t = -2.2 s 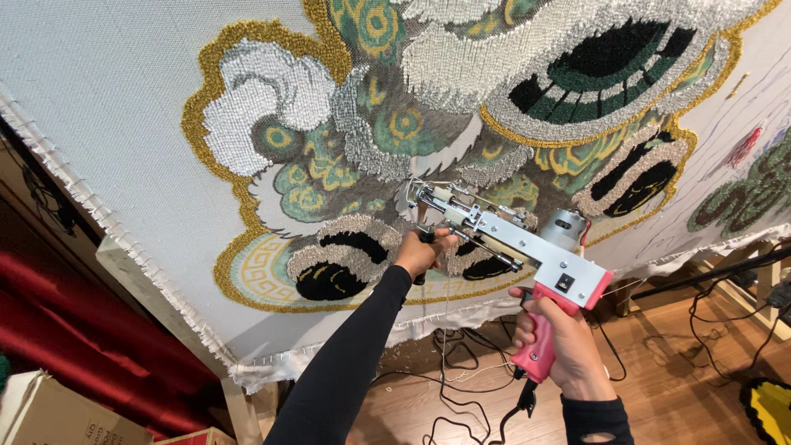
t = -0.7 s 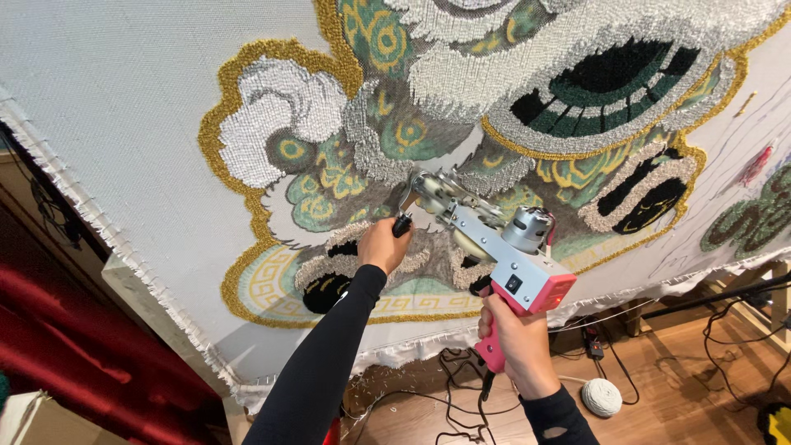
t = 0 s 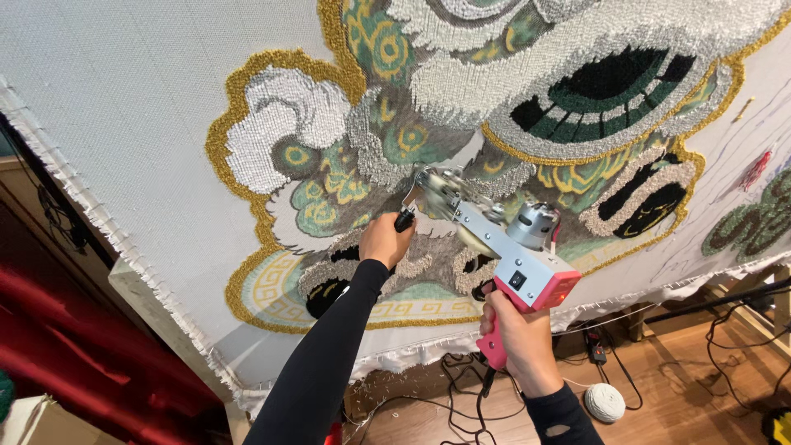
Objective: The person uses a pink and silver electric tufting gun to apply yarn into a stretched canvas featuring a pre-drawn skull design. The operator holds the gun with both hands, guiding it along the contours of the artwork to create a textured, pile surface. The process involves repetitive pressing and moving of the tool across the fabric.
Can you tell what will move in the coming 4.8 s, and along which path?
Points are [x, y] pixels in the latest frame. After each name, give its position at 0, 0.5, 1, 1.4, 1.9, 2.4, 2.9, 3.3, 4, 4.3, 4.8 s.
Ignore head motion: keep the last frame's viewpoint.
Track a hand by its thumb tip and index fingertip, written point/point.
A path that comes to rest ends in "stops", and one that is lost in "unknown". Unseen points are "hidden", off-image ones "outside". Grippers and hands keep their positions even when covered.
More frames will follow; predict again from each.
pink and silver tufting gun: [501, 245] [521, 250] [579, 270] [582, 275] [594, 278] [563, 283] [554, 280] [543, 270] [509, 254] [507, 251] [503, 250]
white yarn strand: [581, 326] [607, 321] [511, 340] [517, 341] [513, 333] [493, 347] [473, 341] [465, 330] [451, 298] [450, 293] [447, 292]
left hand: [415, 221]/[406, 235] [444, 233]/[435, 234] [493, 249]/[490, 250] [497, 253]/[491, 240] [499, 251]/[495, 254] [470, 272]/[476, 276] [460, 277]/[465, 282] [452, 270]/[446, 277] [440, 246]/[432, 253] [438, 239]/[431, 248] [438, 229]/[437, 241]
right hand: [491, 295]/[490, 293] [513, 305]/[505, 288] [585, 337]/[564, 316] [589, 345]/[568, 323] [598, 348]/[576, 324] [571, 348]/[551, 332] [562, 339]/[545, 332] [550, 324]/[526, 317] [500, 304]/[487, 299] [498, 302]/[489, 303] [493, 302]/[489, 299]

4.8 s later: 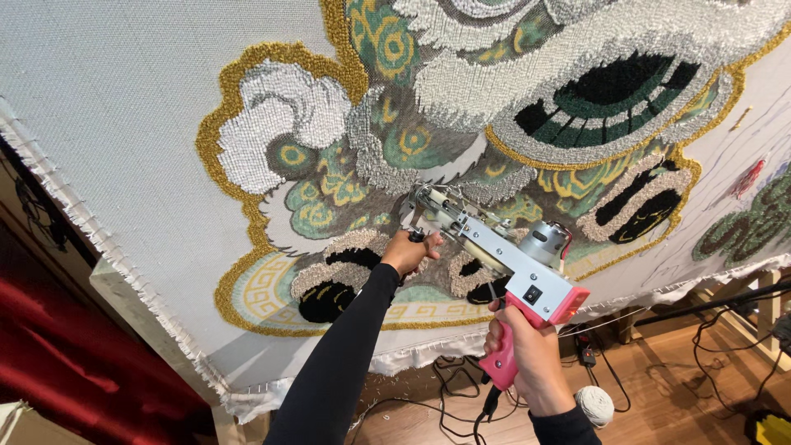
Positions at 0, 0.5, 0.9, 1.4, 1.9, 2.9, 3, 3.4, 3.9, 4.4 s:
pink and silver tufting gun: [507, 256] [507, 250] [510, 248] [540, 258] [594, 280] [558, 281] [553, 278] [527, 264] [516, 255] [518, 251]
white yarn strand: [447, 297] [447, 296] [449, 297] [470, 301] [490, 331] [459, 338] [456, 338] [451, 327] [443, 307] [447, 300]
left hand: [440, 233]/[437, 244] [440, 225]/[442, 236] [441, 221]/[444, 229] [465, 235]/[462, 226] [497, 249]/[494, 258] [469, 268]/[469, 273] [466, 267]/[467, 272] [454, 251]/[450, 254] [442, 234]/[438, 241] [446, 226]/[446, 234]
right hand: [499, 310]/[494, 306] [500, 306]/[495, 299] [504, 301]/[501, 298] [541, 316]/[528, 303] [599, 346]/[574, 329] [566, 337]/[541, 328] [562, 334]/[538, 325] [527, 320]/[514, 310] [508, 311]/[503, 307] [514, 305]/[507, 300]

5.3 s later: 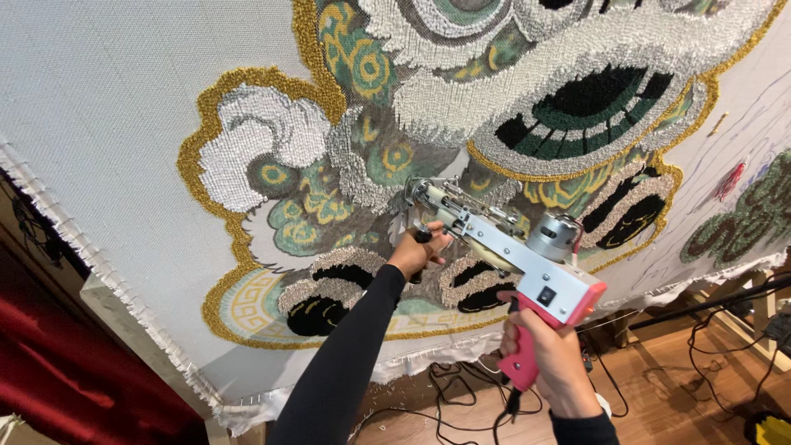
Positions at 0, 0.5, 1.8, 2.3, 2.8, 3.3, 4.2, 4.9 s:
pink and silver tufting gun: [519, 257] [580, 278] [522, 269] [495, 262] [497, 257] [500, 253] [587, 281] [440, 298]
white yarn strand: [445, 309] [479, 331] [456, 333] [440, 317] [439, 309] [440, 304] [481, 344] [429, 389]
left hand: [447, 236]/[443, 227] [483, 253]/[484, 255] [450, 267]/[449, 264] [427, 245]/[425, 258] [429, 237]/[427, 251] [431, 230]/[427, 244] [489, 253]/[491, 256] [367, 319]/[371, 323]
right hand: [516, 313]/[504, 297] [586, 342]/[560, 320] [527, 323]/[510, 313] [489, 314]/[485, 312] [493, 311]/[484, 306] [493, 307]/[490, 304] [601, 346]/[595, 335] [464, 240]/[457, 241]

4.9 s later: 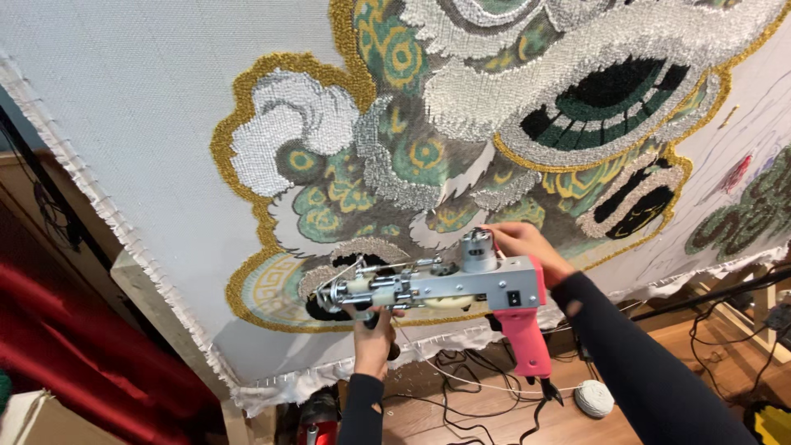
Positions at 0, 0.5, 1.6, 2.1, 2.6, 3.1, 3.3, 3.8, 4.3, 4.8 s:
pink and silver tufting gun: [460, 287] [442, 297] [423, 313] [424, 318] [443, 303] [438, 243] [370, 222] [419, 279] [430, 332] [456, 288]
white yarn strand: [451, 375] [447, 390] [444, 391] [450, 401] [473, 408] [460, 316] [584, 375] [716, 253] [637, 200] [399, 386]
left hand: [388, 307]/[391, 311] [370, 326]/[372, 331] [362, 344]/[362, 340] [363, 352]/[364, 349] [379, 339]/[376, 344] [334, 264]/[345, 261] [296, 262]/[289, 251] [348, 301]/[347, 303] [351, 343]/[345, 342] [377, 308]/[372, 312]
right hand: [488, 230]/[478, 231] [434, 225]/[430, 229] [423, 219]/[422, 225] [425, 217]/[425, 224] [454, 314]/[446, 298] [559, 356]/[563, 346] [716, 364]/[728, 373] outside/[755, 106] [687, 74]/[660, 102] [610, 277]/[560, 259]

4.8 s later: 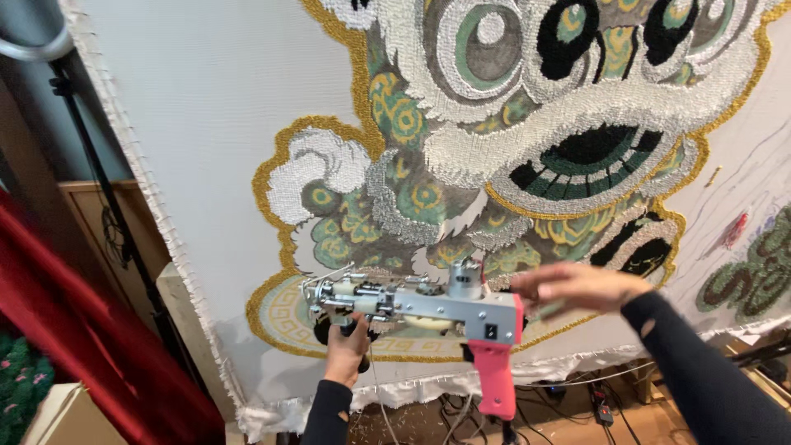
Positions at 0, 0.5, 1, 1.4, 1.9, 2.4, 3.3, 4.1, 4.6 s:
pink and silver tufting gun: [435, 309] [512, 287] [534, 297] [542, 299] [555, 298] [549, 298] [529, 288] [491, 288] [492, 288]
white yarn strand: [377, 389] [416, 405] [427, 397] [432, 395] [444, 382] [444, 378] [438, 372] [429, 351] [420, 349]
left hand: [366, 319]/[361, 323] [438, 297]/[439, 303] [445, 320]/[451, 319] [458, 312]/[453, 323] [475, 295]/[466, 306] [469, 296]/[462, 304] [458, 286]/[449, 293] [425, 272]/[410, 273] [419, 264]/[407, 262]
right hand: [544, 294]/[515, 284] [537, 321]/[540, 328] [554, 331]/[558, 336] [559, 332]/[562, 338] [563, 333]/[569, 337] [553, 331]/[561, 336] [528, 318]/[536, 321] [478, 320]/[482, 325] [480, 325]/[477, 326]

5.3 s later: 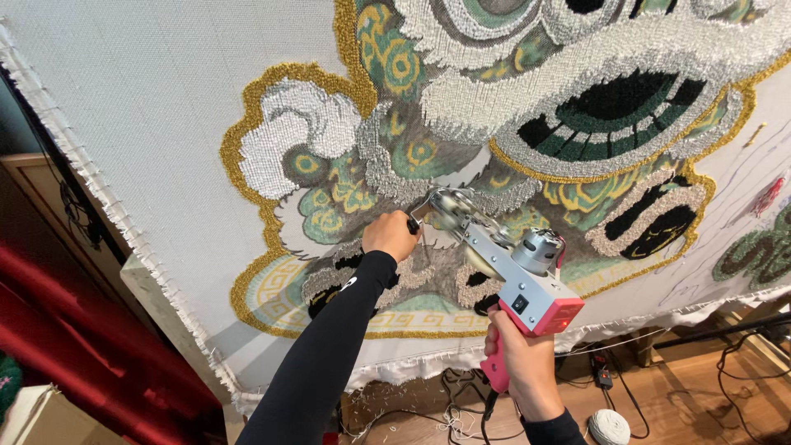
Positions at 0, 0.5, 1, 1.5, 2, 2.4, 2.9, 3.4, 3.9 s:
pink and silver tufting gun: [502, 265] [510, 259] [556, 273] [587, 292] [593, 295] [567, 300] [556, 289] [539, 275] [509, 263]
white yarn strand: [433, 328] [442, 330] [455, 349] [468, 357] [472, 354] [454, 356] [455, 352] [446, 345] [434, 335]
left hand: [421, 232]/[408, 231] [426, 225]/[411, 224] [481, 248]/[479, 242] [495, 258]/[495, 248] [502, 270]/[498, 273] [476, 282]/[479, 290] [474, 276]/[470, 282] [465, 263]/[455, 266] [439, 241]/[428, 249]
right hand: [495, 312]/[492, 312] [502, 308]/[501, 309] [551, 328]/[540, 318] [586, 354]/[567, 338] [593, 359]/[575, 341] [573, 359]/[554, 346] [561, 345]/[542, 335] [540, 325]/[525, 317] [500, 311]/[491, 312]

